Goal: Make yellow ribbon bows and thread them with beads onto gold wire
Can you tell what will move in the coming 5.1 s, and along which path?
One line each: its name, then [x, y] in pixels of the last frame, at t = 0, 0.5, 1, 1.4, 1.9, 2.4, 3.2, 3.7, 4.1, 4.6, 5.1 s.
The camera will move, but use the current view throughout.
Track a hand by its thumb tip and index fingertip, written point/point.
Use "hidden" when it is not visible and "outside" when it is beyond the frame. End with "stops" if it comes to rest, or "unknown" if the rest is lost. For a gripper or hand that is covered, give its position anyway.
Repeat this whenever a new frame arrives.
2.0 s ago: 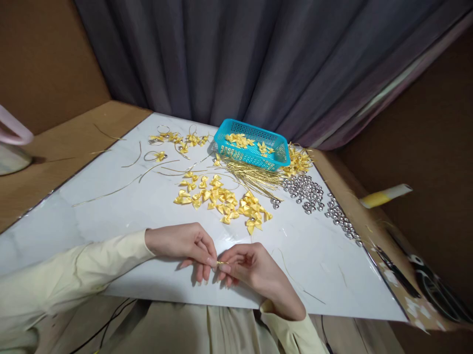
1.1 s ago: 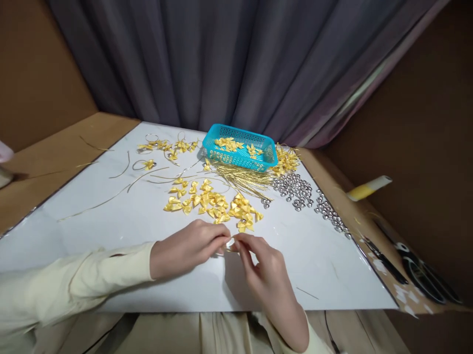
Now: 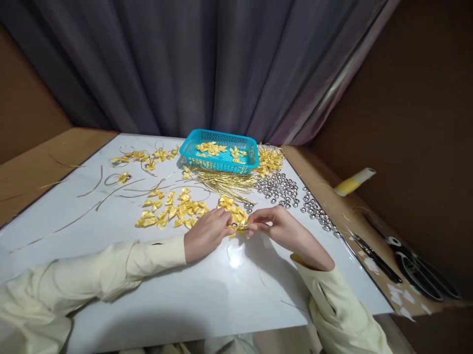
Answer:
yellow ribbon bow with silver bead: [236, 227] [242, 220] [244, 220] [242, 218] [243, 218] [243, 217] [242, 216] [241, 210] [241, 211] [229, 210] [237, 231]
thin gold wire: [243, 229] [246, 220] [248, 217] [246, 214] [247, 213] [245, 213] [246, 212] [250, 204] [242, 212] [246, 205] [240, 251]
left hand: [233, 228]/[230, 230] [239, 216]/[240, 225] [242, 214]/[241, 221] [243, 213]/[235, 225] [243, 214]/[232, 224] [244, 218]/[234, 223] [245, 214]/[236, 223] [243, 207]/[237, 219] [240, 208]/[236, 218] [233, 212]/[221, 223] [237, 229]/[221, 242]
right hand: [250, 224]/[248, 233] [250, 219]/[245, 225] [253, 216]/[248, 222] [252, 216]/[248, 222] [254, 215]/[245, 220] [253, 215]/[245, 220] [252, 214]/[248, 219] [262, 208]/[260, 211] [242, 214]/[237, 218] [282, 195]/[277, 205] [281, 196]/[287, 186]

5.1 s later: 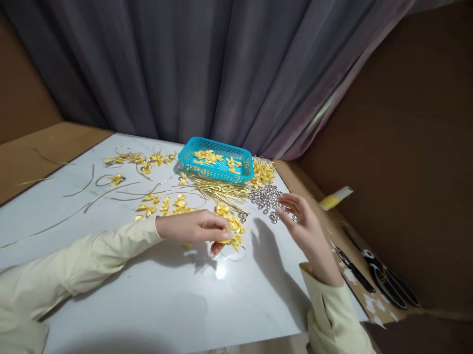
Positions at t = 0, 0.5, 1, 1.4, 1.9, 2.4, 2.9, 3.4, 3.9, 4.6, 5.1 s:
yellow ribbon bow with silver bead: [234, 239] [235, 246] [234, 250] [236, 247] [238, 238] [236, 253] [230, 252] [233, 252] [234, 240] [235, 250] [235, 251]
thin gold wire: [238, 259] [239, 257] [238, 258] [238, 264] [241, 252] [240, 267] [240, 261] [242, 258] [245, 246] [240, 267] [242, 254]
left hand: [235, 237]/[219, 249] [238, 241]/[219, 252] [234, 247]/[217, 257] [237, 240]/[223, 253] [237, 231]/[228, 246] [239, 248]/[224, 261] [234, 247]/[224, 258] [233, 248]/[224, 258] [235, 237]/[229, 249] [236, 249]/[227, 261] [236, 249]/[226, 263]
right hand: [275, 207]/[280, 198] [244, 248]/[243, 250] [240, 236]/[243, 251] [245, 245]/[247, 259] [255, 258]/[248, 258] [252, 235]/[248, 244] [246, 231]/[247, 239] [242, 236]/[243, 243] [244, 253]/[243, 261] [254, 251]/[245, 249] [250, 250]/[239, 251]

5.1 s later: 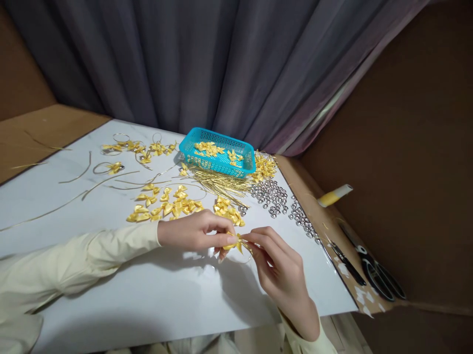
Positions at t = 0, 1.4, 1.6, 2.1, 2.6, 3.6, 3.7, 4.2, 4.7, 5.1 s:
yellow ribbon bow with silver bead: [236, 243] [237, 248] [238, 243] [230, 201] [222, 189] [209, 185] [210, 183] [240, 233] [241, 242] [241, 242]
thin gold wire: [243, 246] [245, 255] [245, 252] [232, 254] [228, 258] [225, 254] [228, 251] [248, 270] [251, 265] [252, 255]
left hand: [237, 241]/[227, 254] [236, 246]/[229, 258] [235, 240]/[231, 254] [229, 199]/[230, 211] [221, 190]/[220, 192] [208, 183]/[209, 183] [210, 184]/[210, 184] [238, 231]/[237, 247] [239, 236]/[237, 254] [239, 237]/[234, 252]
right hand: [252, 242]/[241, 243] [234, 256]/[237, 266] [234, 249]/[235, 263] [239, 294]/[223, 296] [215, 312]/[208, 312] [225, 301]/[225, 300] [236, 298]/[235, 294] [266, 256]/[255, 253] [268, 263]/[261, 279] [265, 264]/[260, 280]

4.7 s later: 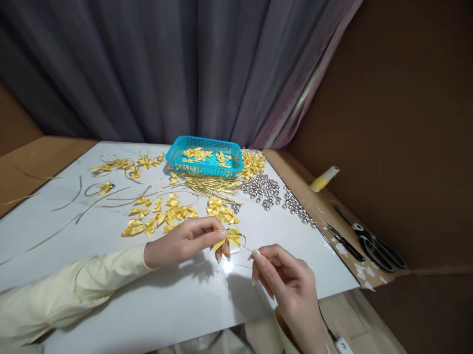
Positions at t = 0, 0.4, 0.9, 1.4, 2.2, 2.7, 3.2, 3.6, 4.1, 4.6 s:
yellow ribbon bow with silver bead: [228, 238] [230, 238] [230, 237] [231, 237] [231, 237] [232, 238] [233, 245] [233, 248] [232, 243] [233, 241]
thin gold wire: [241, 258] [242, 249] [241, 248] [240, 248] [240, 248] [240, 252] [236, 258] [230, 269] [233, 262] [237, 259]
left hand: [226, 233]/[226, 250] [226, 233]/[225, 249] [227, 231]/[224, 248] [227, 234]/[221, 249] [228, 232]/[222, 247] [229, 234]/[222, 250] [229, 244]/[221, 260] [228, 246]/[221, 261] [229, 241]/[222, 257] [227, 241]/[224, 257]
right hand: [256, 253]/[253, 270] [254, 255]/[252, 272] [249, 257]/[246, 270] [249, 259]/[246, 271] [249, 262]/[243, 268] [246, 267]/[236, 272] [246, 263]/[241, 279] [241, 261]/[235, 277] [242, 261]/[237, 279] [244, 261]/[239, 279]

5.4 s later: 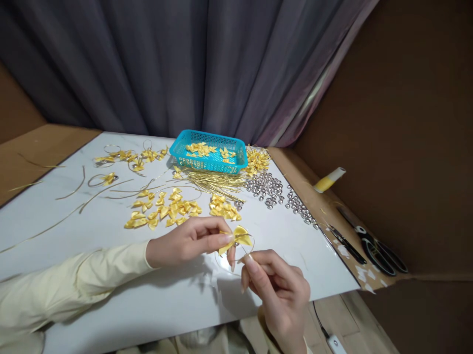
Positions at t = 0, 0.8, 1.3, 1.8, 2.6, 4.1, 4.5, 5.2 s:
yellow ribbon bow with silver bead: [236, 238] [236, 238] [236, 239] [235, 241] [229, 259] [230, 245] [229, 248] [230, 250]
thin gold wire: [242, 256] [241, 256] [240, 256] [236, 263] [240, 264] [237, 258] [234, 265] [235, 264]
left hand: [233, 238]/[228, 254] [233, 237]/[228, 254] [232, 238]/[228, 255] [231, 241]/[224, 254] [226, 256]/[220, 267] [227, 242]/[217, 256] [226, 245]/[214, 258] [227, 249]/[218, 263]
right hand: [249, 259]/[244, 279] [250, 259]/[243, 276] [248, 258]/[244, 275] [249, 256]/[247, 273] [252, 254]/[246, 266] [248, 268]/[241, 282] [248, 265]/[245, 288] [251, 264]/[244, 281]

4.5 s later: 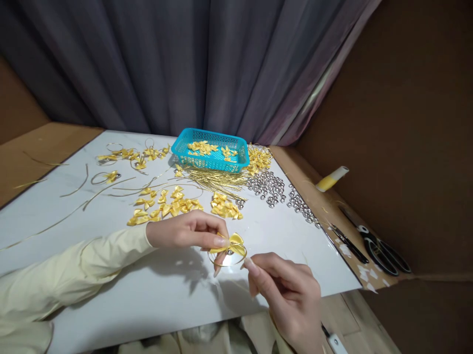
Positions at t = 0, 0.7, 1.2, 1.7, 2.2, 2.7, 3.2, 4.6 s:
yellow ribbon bow with silver bead: [232, 245] [233, 247] [233, 248] [230, 261] [231, 252] stops
left hand: [230, 242]/[218, 255] [231, 246]/[221, 260] [230, 246]/[222, 262] [230, 259]/[223, 270] [229, 249]/[220, 265] [229, 246]/[221, 262] [231, 245]/[221, 262] [233, 245]/[223, 262]
right hand: [251, 262]/[248, 284] [254, 262]/[247, 278] [256, 265]/[255, 287] [254, 261]/[247, 278] [264, 271]/[257, 287] [256, 271]/[247, 281] stops

